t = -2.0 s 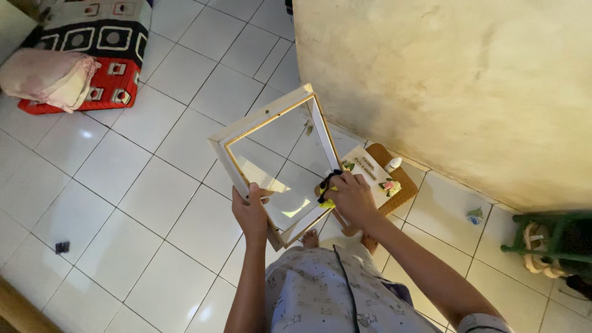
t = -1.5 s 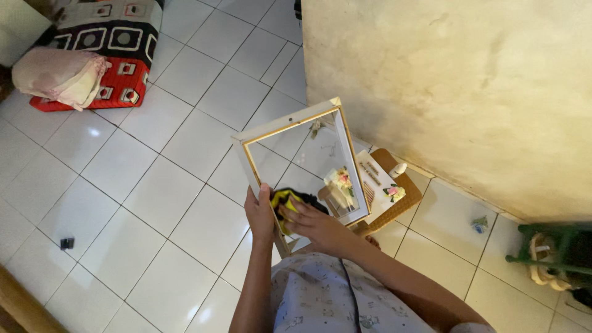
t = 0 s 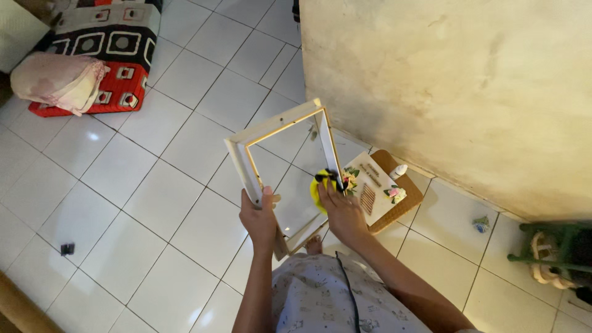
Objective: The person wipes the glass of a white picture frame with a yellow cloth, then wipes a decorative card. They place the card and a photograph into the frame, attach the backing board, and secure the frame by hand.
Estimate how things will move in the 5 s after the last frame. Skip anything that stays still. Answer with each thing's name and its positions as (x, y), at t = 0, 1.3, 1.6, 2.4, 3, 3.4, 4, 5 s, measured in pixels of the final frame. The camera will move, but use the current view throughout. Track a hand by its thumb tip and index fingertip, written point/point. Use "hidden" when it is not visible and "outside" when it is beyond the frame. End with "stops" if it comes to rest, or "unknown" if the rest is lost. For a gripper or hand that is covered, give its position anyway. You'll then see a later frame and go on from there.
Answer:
white picture frame with glass: (288, 176) (315, 186) (315, 190) (299, 180) (304, 181) (306, 184) (306, 184) (314, 191)
yellow cloth with black trim: (325, 190) (298, 176) (335, 158) (329, 184) (332, 153) (303, 187) (298, 232) (312, 162)
left hand: (267, 187)/(264, 190) (289, 193)/(284, 193) (292, 198)/(285, 200) (282, 189)/(272, 192) (281, 193)/(278, 190) (271, 195)/(274, 196) (267, 191)/(272, 192) (290, 200)/(286, 199)
right hand: (332, 210)/(322, 182) (306, 195)/(292, 184) (332, 183)/(326, 152) (337, 203)/(328, 178) (333, 180)/(325, 152) (316, 200)/(293, 187) (308, 245)/(291, 232) (320, 184)/(305, 159)

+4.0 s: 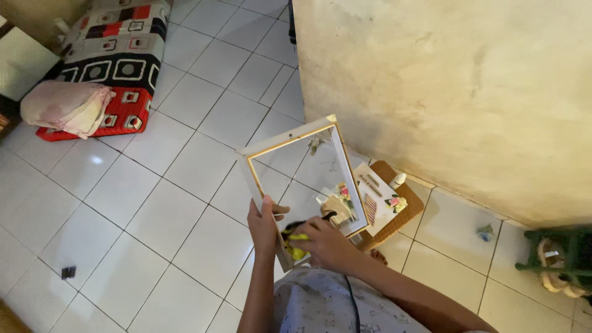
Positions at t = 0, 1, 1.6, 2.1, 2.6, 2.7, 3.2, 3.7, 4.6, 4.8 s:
white picture frame with glass: (304, 191) (312, 198) (296, 186) (299, 192) (298, 184) (311, 192) (277, 179) (289, 183) (304, 192) (307, 195)
yellow cloth with black trim: (298, 239) (310, 169) (328, 185) (320, 162) (309, 168) (312, 159) (324, 204) (328, 211) (302, 181) (326, 160)
left hand: (267, 199)/(271, 200) (289, 206)/(285, 206) (275, 196)/(272, 198) (277, 203)/(275, 202) (271, 198)/(272, 198) (280, 199)/(281, 201) (251, 195)/(251, 193) (265, 196)/(262, 193) (276, 203)/(273, 202) (281, 204)/(279, 206)
right hand: (308, 251)/(291, 239) (318, 191)/(303, 167) (332, 207)/(327, 178) (323, 205)/(314, 161) (318, 200)/(295, 175) (316, 195)/(297, 163) (333, 220)/(318, 217) (338, 229)/(324, 222) (307, 201)/(291, 182) (318, 184)/(316, 158)

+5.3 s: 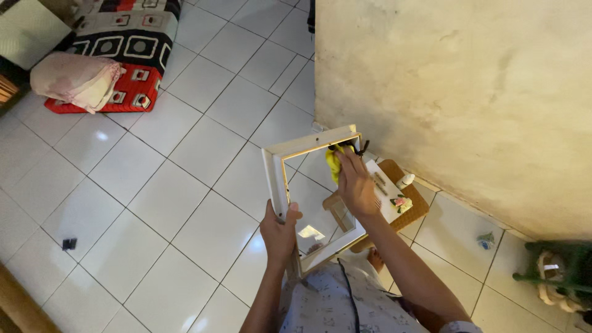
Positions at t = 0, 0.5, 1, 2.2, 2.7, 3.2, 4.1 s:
white picture frame with glass: (317, 199) (322, 200) (311, 177) (296, 161) (314, 174) (322, 190) (304, 184)
yellow cloth with black trim: (339, 160) (339, 163) (338, 202) (336, 200) (311, 223) (308, 176) (331, 170)
left hand: (294, 202)/(287, 200) (299, 200)/(293, 202) (283, 188)/(279, 184) (265, 183)/(268, 183) (275, 187)/(280, 190) (290, 193)/(286, 188) (279, 195)/(278, 191)
right hand: (342, 167)/(335, 148) (339, 176)/(330, 156) (337, 225)/(329, 198) (341, 203)/(333, 195) (319, 246)/(300, 234) (311, 190)/(294, 175) (329, 203)/(322, 168)

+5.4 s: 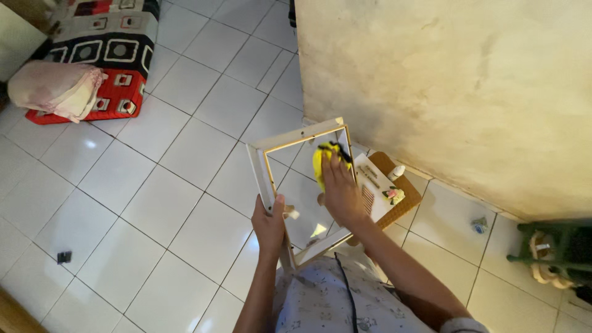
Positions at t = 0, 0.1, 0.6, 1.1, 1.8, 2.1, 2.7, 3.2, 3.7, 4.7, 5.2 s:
white picture frame with glass: (305, 191) (308, 188) (327, 198) (322, 193) (309, 185) (320, 188) (314, 190) (311, 184) (321, 198) (305, 179) (309, 177)
yellow cloth with black trim: (329, 163) (314, 187) (306, 185) (316, 167) (315, 212) (317, 168) (311, 212) (308, 216) (308, 167) (312, 191) (301, 218)
left hand: (279, 197)/(278, 198) (277, 195)/(277, 197) (285, 197)/(289, 195) (279, 194)/(285, 198) (269, 192)/(274, 194) (283, 192)/(286, 193) (280, 192)/(280, 194) (275, 189)/(276, 190) (291, 200)/(289, 198) (273, 196)/(273, 191) (269, 191)/(274, 191)
right hand: (322, 195)/(323, 157) (316, 210)/(303, 184) (308, 202)/(292, 187) (327, 194)/(302, 176) (324, 226)/(300, 220) (324, 199)/(302, 179) (321, 224)/(297, 222) (316, 234)/(296, 229) (303, 191)/(293, 175) (327, 208)/(300, 194) (305, 241)/(293, 229)

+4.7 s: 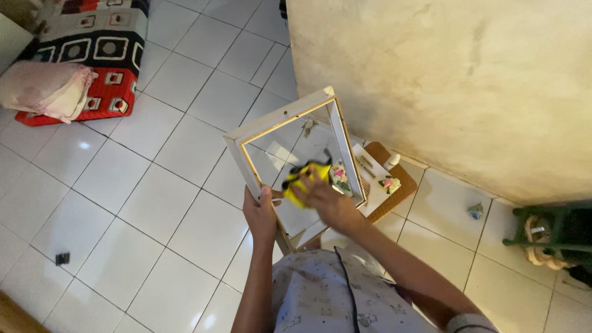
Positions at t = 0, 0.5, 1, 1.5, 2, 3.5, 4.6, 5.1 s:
white picture frame with glass: (298, 169) (302, 168) (293, 164) (298, 169) (301, 175) (298, 173) (304, 172) (310, 175)
yellow cloth with black trim: (305, 181) (295, 209) (310, 216) (302, 220) (297, 194) (297, 190) (294, 188) (294, 168)
left hand: (266, 187)/(266, 183) (262, 183)/(266, 183) (261, 182)/(262, 179) (267, 183)/(266, 180) (268, 185)/(269, 185) (272, 188)/(267, 181) (273, 188)/(270, 181) (281, 189)/(278, 183)
right hand: (321, 198)/(293, 185) (300, 232)/(287, 221) (319, 225)/(307, 224) (311, 227)/(302, 227) (300, 217)/(287, 204) (305, 205)/(285, 184) (300, 209)/(281, 195) (297, 191)/(281, 175)

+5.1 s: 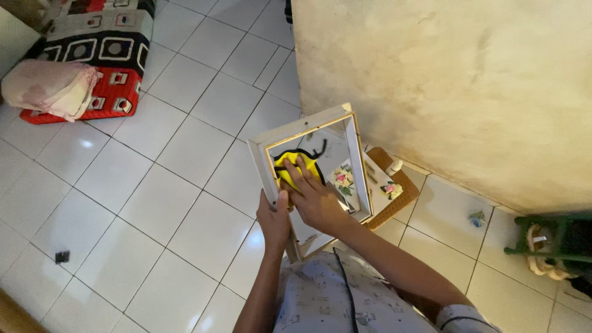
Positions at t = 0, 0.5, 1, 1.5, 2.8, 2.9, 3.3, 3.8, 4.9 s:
white picture frame with glass: (312, 179) (306, 184) (316, 182) (297, 171) (306, 175) (310, 176) (321, 175) (327, 140) (330, 183)
yellow cloth with black trim: (296, 172) (330, 150) (311, 155) (298, 205) (307, 198) (325, 187) (341, 186) (357, 162) (355, 152)
left hand: (283, 193)/(280, 186) (278, 193)/(276, 194) (279, 193)/(282, 194) (263, 184)/(266, 185) (289, 186)/(280, 188) (296, 191)/(282, 196) (326, 207)/(310, 192) (288, 193)/(289, 194) (292, 215)/(275, 197)
right hand: (299, 195)/(283, 178) (330, 173)/(323, 144) (314, 180)/(297, 156) (314, 224)/(288, 216) (316, 208)/(307, 190) (328, 185)/(327, 165) (329, 170)/(328, 162) (368, 168)/(366, 153) (329, 177)/(327, 147)

